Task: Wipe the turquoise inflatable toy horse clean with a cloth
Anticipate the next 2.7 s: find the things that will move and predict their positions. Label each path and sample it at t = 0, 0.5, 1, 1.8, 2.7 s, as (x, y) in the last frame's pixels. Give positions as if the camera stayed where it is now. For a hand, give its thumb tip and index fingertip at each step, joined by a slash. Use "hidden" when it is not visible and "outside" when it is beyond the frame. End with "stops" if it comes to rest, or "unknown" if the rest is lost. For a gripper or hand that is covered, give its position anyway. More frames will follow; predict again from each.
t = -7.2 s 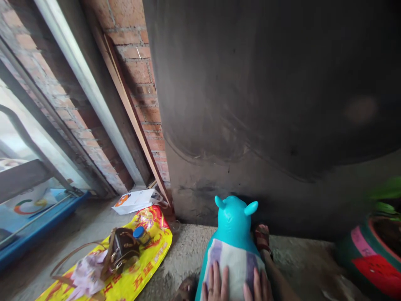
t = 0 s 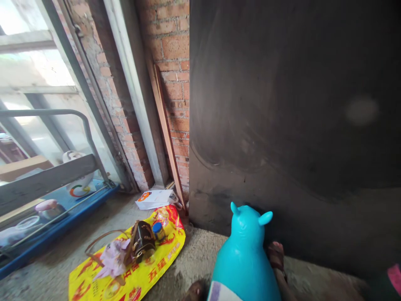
white cloth with purple stripes: (224, 293) (245, 291) (245, 271) (245, 271) (238, 271)
right hand: (253, 248)/(257, 235) (260, 239)/(262, 235) (259, 243)/(263, 235) (259, 244)/(263, 237) (242, 271)/(245, 257)

